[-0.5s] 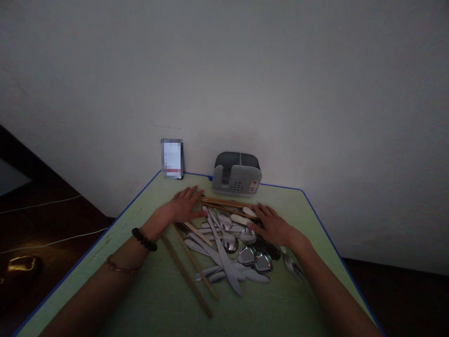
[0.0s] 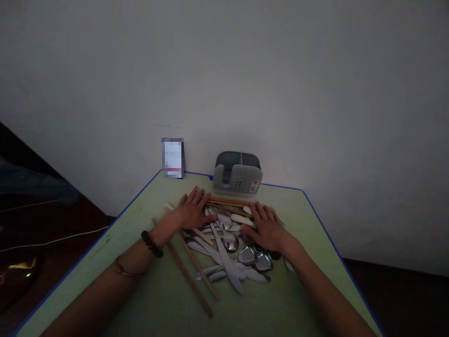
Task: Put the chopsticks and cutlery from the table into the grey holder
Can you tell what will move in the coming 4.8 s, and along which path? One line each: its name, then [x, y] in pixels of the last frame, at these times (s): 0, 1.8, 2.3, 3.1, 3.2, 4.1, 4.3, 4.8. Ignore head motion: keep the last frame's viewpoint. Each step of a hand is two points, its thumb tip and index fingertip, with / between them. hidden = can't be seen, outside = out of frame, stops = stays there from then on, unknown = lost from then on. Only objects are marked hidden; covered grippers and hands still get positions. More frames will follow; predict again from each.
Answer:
wooden chopstick: [230, 199] [241, 202] [237, 205] [244, 206] [244, 206] [234, 203] [234, 201] [232, 198]
steel table knife: [226, 258] [235, 266] [235, 267] [225, 260] [221, 262] stops
white-handled utensil: [242, 220] [244, 220] [245, 222] hidden hidden [253, 222] stops
white-handled fork: [289, 265] hidden [299, 259] stops
left hand: [216, 216]/[209, 194] [226, 219]/[224, 202] [226, 217]/[223, 203] [216, 229]/[225, 210] [211, 233]/[220, 218] [208, 198]/[210, 199] [208, 197]/[211, 196] [211, 194]/[212, 195]
right hand: [241, 224]/[251, 205] [250, 221]/[250, 212] [247, 216]/[249, 208] [249, 251]/[239, 229] [249, 252]/[241, 238] [259, 212]/[255, 208] [257, 214]/[256, 208] [254, 207]/[251, 208]

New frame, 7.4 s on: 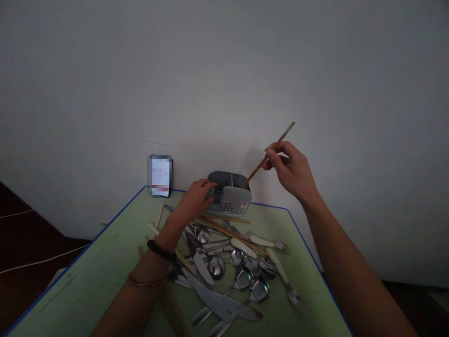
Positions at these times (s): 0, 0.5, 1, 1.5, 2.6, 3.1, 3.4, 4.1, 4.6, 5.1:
wooden chopstick: [267, 156] [243, 165] [235, 172] stops
left hand: [212, 197]/[217, 184] [209, 194]/[216, 183] [209, 193]/[214, 185] [209, 193]/[215, 184] [209, 229]/[211, 220] [195, 222]/[204, 215] [191, 220]/[198, 215] [194, 215]/[198, 214] [214, 208]/[216, 208] [213, 216]/[214, 218]
right hand: [267, 150]/[268, 153] [243, 157]/[242, 161] [233, 164]/[235, 169] [232, 170]/[236, 173] [236, 239]/[235, 237] [235, 238]/[233, 233] [235, 240]/[233, 235] [239, 241]/[237, 242] [255, 226]/[256, 234] [246, 229]/[243, 232]

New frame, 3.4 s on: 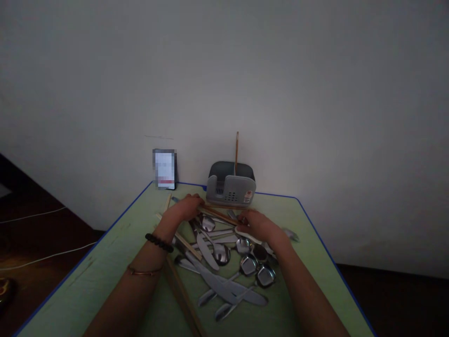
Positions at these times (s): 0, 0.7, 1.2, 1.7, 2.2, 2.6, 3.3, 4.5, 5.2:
pair of brown chopsticks: [184, 298] [184, 298] [184, 298] [184, 298] [184, 298] [184, 298] [184, 298] [184, 298] [189, 310]
left hand: [197, 210]/[204, 205] [198, 204]/[202, 204] [215, 195]/[218, 196] [216, 204]/[217, 206] [200, 209]/[202, 206] [199, 214]/[204, 211] [192, 210]/[202, 209] [196, 208]/[202, 206] [192, 278]/[209, 238]
right hand: [240, 228]/[238, 223] [244, 229]/[242, 229] [258, 212]/[260, 221] [250, 216]/[246, 219] [248, 222]/[242, 220] [250, 225]/[243, 224] [251, 222]/[248, 215] [252, 224]/[250, 218] [231, 247]/[233, 217]

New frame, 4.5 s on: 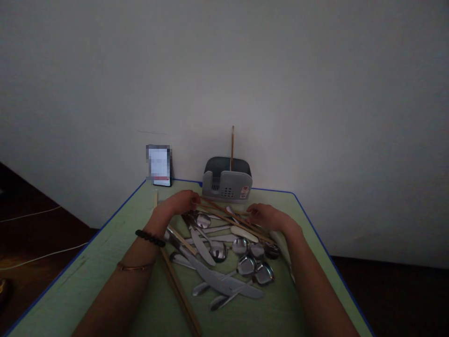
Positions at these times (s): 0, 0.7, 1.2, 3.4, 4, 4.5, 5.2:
wooden chopstick: hidden hidden hidden [229, 216] [218, 208] stops
pair of brown chopsticks: [180, 292] [185, 305] [191, 300] [203, 247] stops
steel table knife: [209, 275] [209, 277] [222, 285] [207, 278] stops
square steel spoon: [246, 266] [246, 266] [251, 272] [252, 279] stops
square steel spoon: [264, 273] [263, 274] [264, 276] [272, 287] stops
pale bamboo chopstick: hidden [154, 214] [150, 226] [155, 210] hidden hidden hidden
left hand: [192, 205]/[198, 203] [188, 274]/[205, 234] [194, 299]/[202, 273] [206, 220]/[214, 216] [187, 208]/[194, 202] [188, 208]/[191, 209] [185, 205]/[190, 205]
right hand: [248, 219]/[246, 214] [227, 243]/[230, 213] [232, 246]/[228, 218] [254, 222]/[245, 224] [240, 222]/[237, 217] [245, 219]/[240, 218] [240, 219]/[235, 214]

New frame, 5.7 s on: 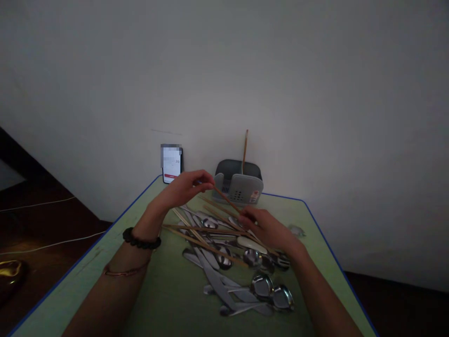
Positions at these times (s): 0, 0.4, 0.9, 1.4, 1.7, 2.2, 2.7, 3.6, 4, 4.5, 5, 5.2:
wooden chopstick: [235, 207] [244, 206] [285, 215] [291, 209] [295, 215] [292, 211] [294, 219] [295, 209] [281, 209] [272, 211] [277, 203] [281, 205]
left hand: [214, 184]/[213, 186] [225, 192]/[222, 194] [230, 199]/[225, 202] [236, 209]/[225, 212] [235, 206]/[226, 213] [233, 207]/[229, 211] [233, 205]/[231, 204] [235, 207]/[230, 208] [222, 196]/[218, 200] [239, 206]/[231, 208] [224, 192]/[228, 195] [225, 193]/[224, 198]
right hand: [239, 217]/[242, 225] [245, 210]/[241, 214] [255, 206]/[250, 206] [258, 208]/[253, 208] [258, 210]/[253, 210] [260, 209]/[255, 207] [257, 209]/[252, 210] [260, 209]/[256, 208] [271, 208]/[269, 211] [265, 210]/[267, 218] [281, 207]/[272, 205] [277, 207]/[271, 207]

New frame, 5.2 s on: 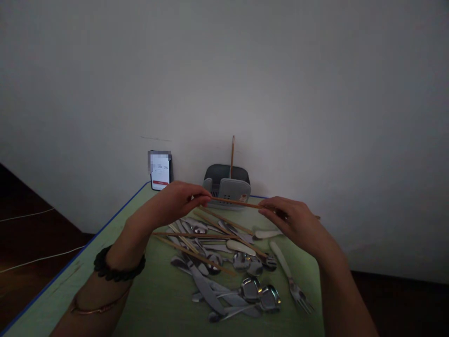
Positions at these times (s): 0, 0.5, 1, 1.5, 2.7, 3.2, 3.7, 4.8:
wooden chopstick: [263, 207] [269, 204] [266, 193] [260, 193] [253, 192] [278, 146] [257, 130] [297, 166]
left hand: [210, 198]/[210, 203] [212, 202]/[208, 209] [221, 210]/[224, 204] [206, 205]/[207, 214] [215, 202]/[210, 209] [226, 179]/[225, 179] [225, 180]/[226, 178] [229, 179]/[234, 176]
right hand: [260, 209]/[255, 209] [260, 202]/[256, 203] [260, 192]/[260, 194] [271, 185]/[263, 190] [267, 185]/[261, 189] [297, 121]/[289, 132] [254, 114]/[257, 124] [324, 152]/[312, 155]

